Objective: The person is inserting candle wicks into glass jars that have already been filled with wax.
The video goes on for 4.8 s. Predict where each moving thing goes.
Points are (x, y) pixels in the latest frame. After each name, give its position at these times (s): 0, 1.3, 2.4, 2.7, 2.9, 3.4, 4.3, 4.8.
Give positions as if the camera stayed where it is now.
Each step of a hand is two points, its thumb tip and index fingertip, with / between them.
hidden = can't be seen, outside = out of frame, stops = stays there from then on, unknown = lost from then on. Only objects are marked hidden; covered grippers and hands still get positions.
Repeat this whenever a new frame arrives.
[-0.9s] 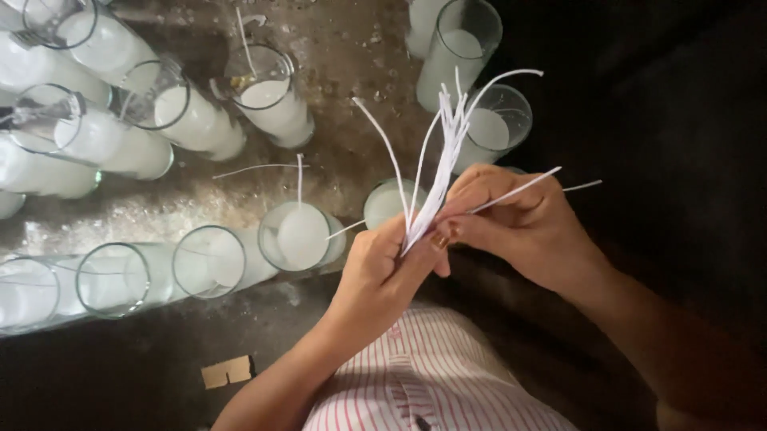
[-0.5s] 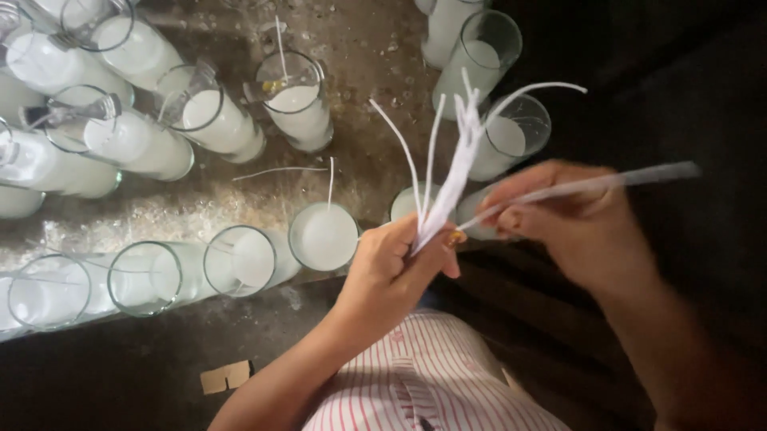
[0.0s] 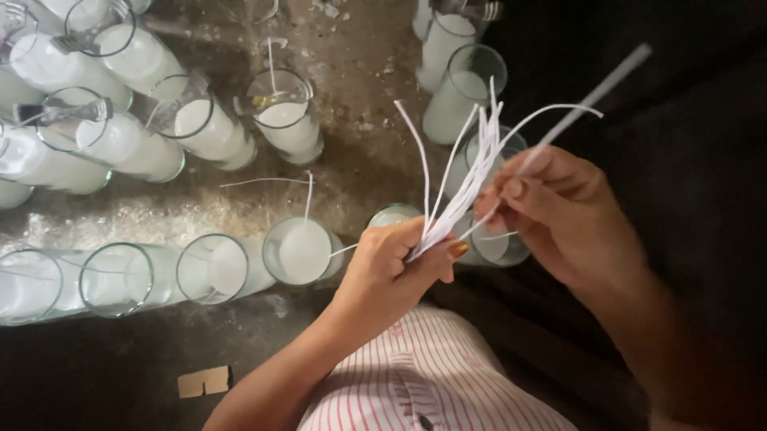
bundle of white wicks: (465, 189) (289, 179) (343, 165) (435, 155) (410, 154) (410, 161) (296, 179) (302, 179)
single white wick: (549, 140) (508, 168) (506, 136) (513, 126) stops
single white wick: hidden hidden hidden hidden (475, 120) (529, 101) (527, 33) (497, 49)
left hand: (449, 249)/(445, 277) (329, 225)/(345, 221) (364, 226)/(390, 222) (436, 215)/(448, 221) (427, 209)/(430, 213) (425, 206)/(432, 239) (347, 224)/(356, 224) (351, 227)/(357, 226)
right hand: (509, 186)/(500, 181) (527, 146)/(547, 164) (508, 89)/(507, 89) (443, 186)/(445, 188) (455, 163)/(458, 169) (502, 116)/(505, 123) (501, 53)/(505, 56) (483, 70)/(489, 61)

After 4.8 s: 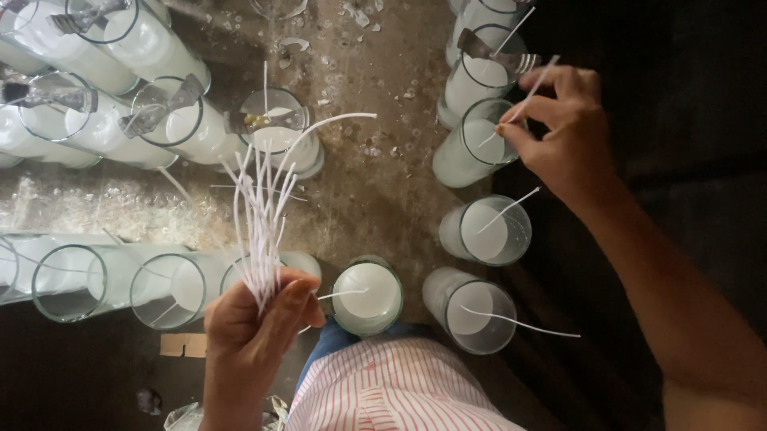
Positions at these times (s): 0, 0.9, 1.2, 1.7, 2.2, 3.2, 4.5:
bundle of white wicks: (262, 227) (185, 259) (82, 362) outside outside outside outside
single white wick: (521, 105) (537, 16) hidden hidden hidden hidden hidden
left hand: (304, 291)/(315, 285) (215, 334)/(242, 334) outside outside outside outside outside
right hand: (501, 125)/(509, 118) (581, 80)/(575, 66) outside/(102, 402) outside outside outside outside

